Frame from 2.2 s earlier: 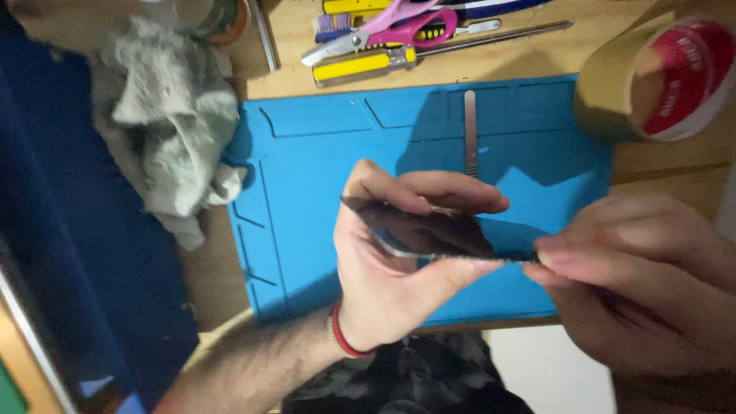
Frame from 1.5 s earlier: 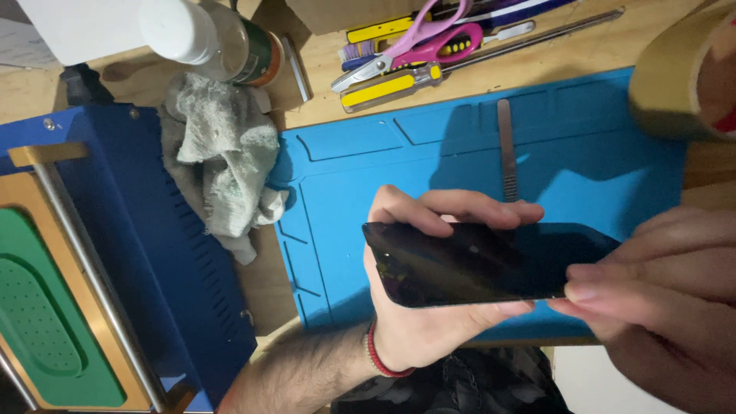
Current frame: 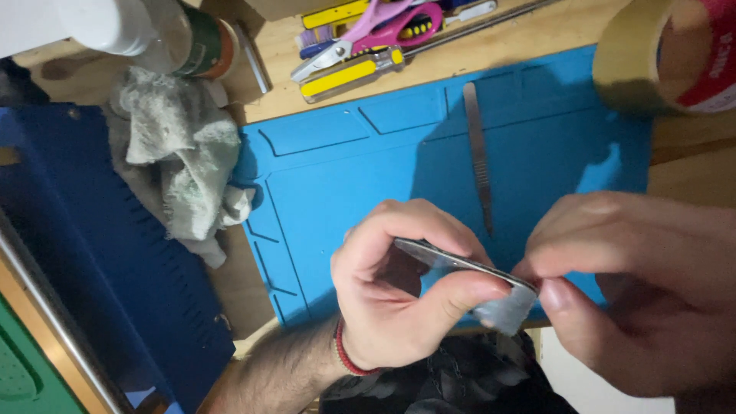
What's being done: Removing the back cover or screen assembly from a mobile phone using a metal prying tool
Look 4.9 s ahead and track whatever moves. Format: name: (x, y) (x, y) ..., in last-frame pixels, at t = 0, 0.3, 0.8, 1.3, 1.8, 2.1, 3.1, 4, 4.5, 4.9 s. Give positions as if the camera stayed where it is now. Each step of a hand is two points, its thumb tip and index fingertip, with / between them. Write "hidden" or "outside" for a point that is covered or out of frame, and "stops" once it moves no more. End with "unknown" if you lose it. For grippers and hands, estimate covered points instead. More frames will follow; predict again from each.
phone screen assembly: (469, 276) (463, 273) (451, 262) (449, 257) (442, 259) (439, 246) (432, 254) (425, 262) (426, 252) (436, 257)
left hand: (504, 291)/(460, 253) (494, 275)/(445, 247) (487, 247)/(437, 231) (486, 228)/(438, 217) (474, 222)/(430, 208) (488, 227)/(442, 217) (471, 213)/(423, 210) (453, 197)/(411, 194) (468, 202)/(418, 205) (473, 203)/(427, 204)
right hand: (547, 281)/(527, 274) (533, 270)/(518, 266) (524, 254)/(514, 228) (527, 213)/(522, 213) (505, 226)/(510, 240) (505, 212)/(514, 239) (492, 222)/(505, 244) (493, 235)/(497, 232) (494, 222)/(502, 237) (515, 215)/(522, 223)

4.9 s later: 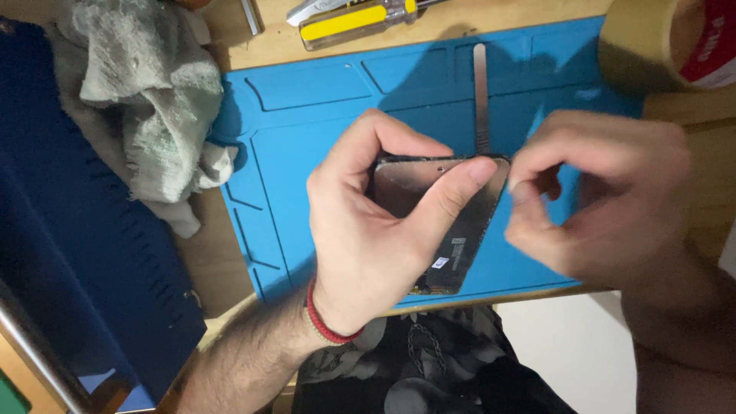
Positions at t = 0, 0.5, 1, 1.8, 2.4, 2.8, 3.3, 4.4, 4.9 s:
phone screen assembly: (443, 223) (434, 227) (425, 210) (429, 222) (424, 222) (426, 218) (417, 188) (382, 151) (416, 175)
metal scalpel prying tool: (482, 106) (482, 106) (482, 106) (482, 106) (482, 106) (482, 106) (482, 106) hidden (720, 75)
left hand: (485, 167)/(437, 167) (467, 152)/(420, 153) (473, 156)/(419, 160) (464, 148)/(413, 146) (468, 145)/(415, 153) (471, 147)/(418, 158) (392, 104)/(382, 107) (395, 127)/(340, 70) (443, 126)/(402, 77)
right hand: (514, 187)/(523, 195) (492, 211)/(491, 221) (481, 195)/(493, 210) (484, 202)/(499, 218) (480, 203)/(492, 219) (497, 189)/(499, 212) (463, 211)/(477, 211) (508, 141)/(524, 150) (634, 115)/(689, 54)

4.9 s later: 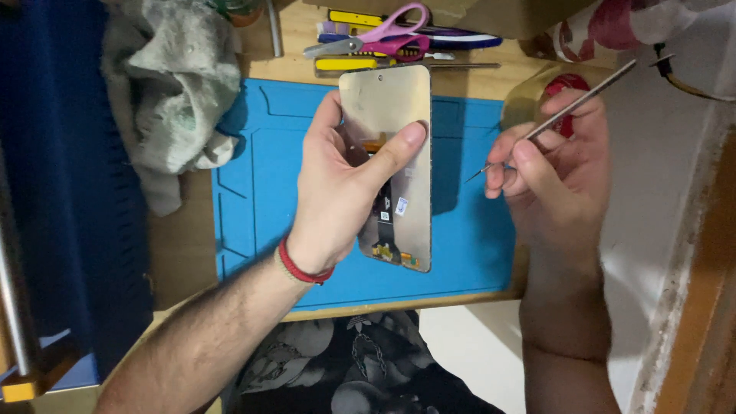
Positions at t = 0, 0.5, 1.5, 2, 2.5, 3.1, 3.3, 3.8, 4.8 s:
phone screen assembly: (391, 168) (406, 188) (413, 175) (411, 196) (407, 195) (409, 175) (408, 174) (408, 166) (399, 178)
metal scalpel prying tool: (554, 120) (565, 137) (529, 173) (516, 156) (515, 165) (516, 181) (516, 185) (516, 177) (524, 201)
left hand: (416, 132)/(386, 102) (436, 152)/(413, 129) (446, 162)/(409, 126) (449, 175)/(425, 140) (441, 162)/(417, 141) (440, 156)/(405, 126) (442, 157)/(400, 131) (439, 158)/(390, 133) (416, 147)/(386, 125)
right hand: (519, 145)/(542, 114) (504, 159)/(528, 136) (470, 183)/(510, 171) (458, 194)/(488, 177) (464, 182)/(497, 169) (471, 180)/(510, 170) (470, 181)/(513, 173) (469, 177)/(504, 167) (469, 181)/(517, 176)

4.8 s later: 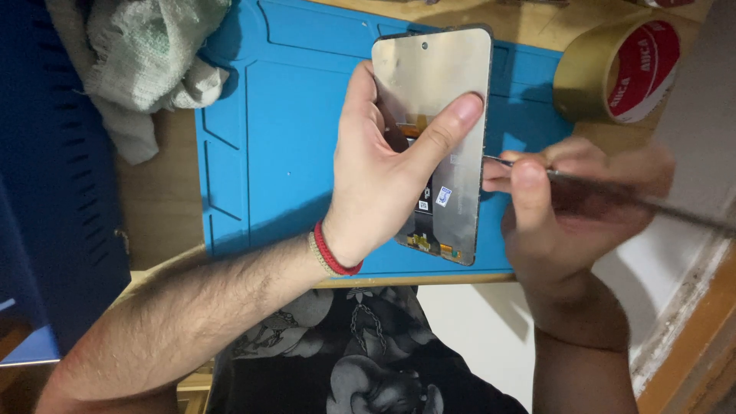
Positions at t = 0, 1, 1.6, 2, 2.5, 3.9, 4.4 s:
phone screen assembly: (437, 145) (438, 141) (438, 151) (441, 153) (446, 163) (450, 171) (456, 144)
metal scalpel prying tool: (609, 193) (512, 271) (513, 273) (518, 272) (523, 277) (543, 198) (610, 213)
left hand: (468, 106)/(428, 75) (479, 103)/(410, 103) (478, 102)/(430, 84) (482, 104)/(439, 83) (485, 113)/(462, 84) (495, 124)/(459, 104) (503, 133)/(448, 91)
right hand: (524, 157)/(586, 156) (498, 213)/(503, 186) (494, 204)/(491, 214) (493, 193)/(505, 218) (505, 199)/(515, 230) (546, 208)/(602, 208) (537, 185)/(583, 180)

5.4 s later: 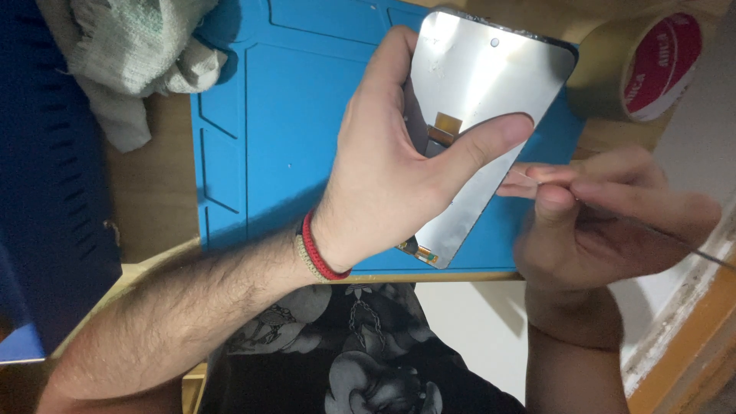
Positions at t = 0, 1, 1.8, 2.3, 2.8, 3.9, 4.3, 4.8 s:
phone screen assembly: (471, 136) (472, 139) (467, 140) (469, 141) (466, 139) (466, 126) (469, 133) (452, 154)
metal scalpel prying tool: (627, 219) (627, 194) (626, 194) (621, 201) (622, 189) hidden hidden (410, 36)
left hand: (520, 123)/(449, 86) (519, 125)/(460, 83) (516, 120)/(459, 80) (516, 122)/(458, 78) (516, 120)/(454, 83) (517, 121)/(436, 86) (517, 130)/(439, 96) (513, 122)/(466, 79)
right hand: (547, 186)/(604, 184) (557, 168)/(605, 163) (547, 171)/(600, 159) (553, 172)/(606, 160) (542, 172)/(595, 161) (479, 162)/(522, 175) (488, 155)/(503, 193) (564, 100)/(580, 57)

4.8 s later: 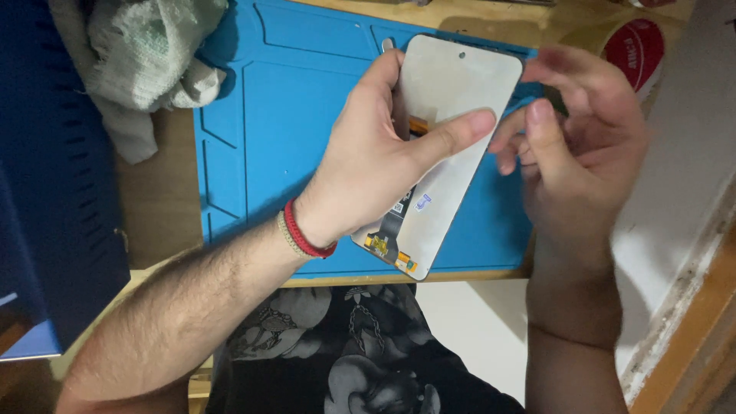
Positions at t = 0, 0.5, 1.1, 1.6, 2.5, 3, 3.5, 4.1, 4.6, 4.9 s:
phone screen assembly: (435, 154) (442, 157) (443, 168) (445, 153) (393, 99) (383, 98) (383, 57) (502, 156) (444, 159) (461, 161)
metal scalpel prying tool: (388, 46) (388, 46) (388, 46) (388, 46) hidden hidden (635, 55) (647, 44) (673, 74) (668, 100)
left hand: (486, 121)/(444, 86) (486, 133)/(433, 107) (490, 143)/(437, 120) (492, 133)/(433, 106) (424, 53)/(362, 33) (426, 56)/(353, 30) (381, 47)/(317, 12) (449, 159)/(471, 89) (497, 126)/(470, 85) (513, 145)/(474, 95)
right hand: (534, 101)/(546, 62) (485, 144)/(485, 198) (525, 141)/(525, 121) (528, 118)/(529, 121) (422, 146)/(447, 147) (419, 154)/(423, 144) (584, 120)/(566, 132) (599, 102)/(570, 107) (611, 99)/(594, 99) (603, 127)/(617, 101)

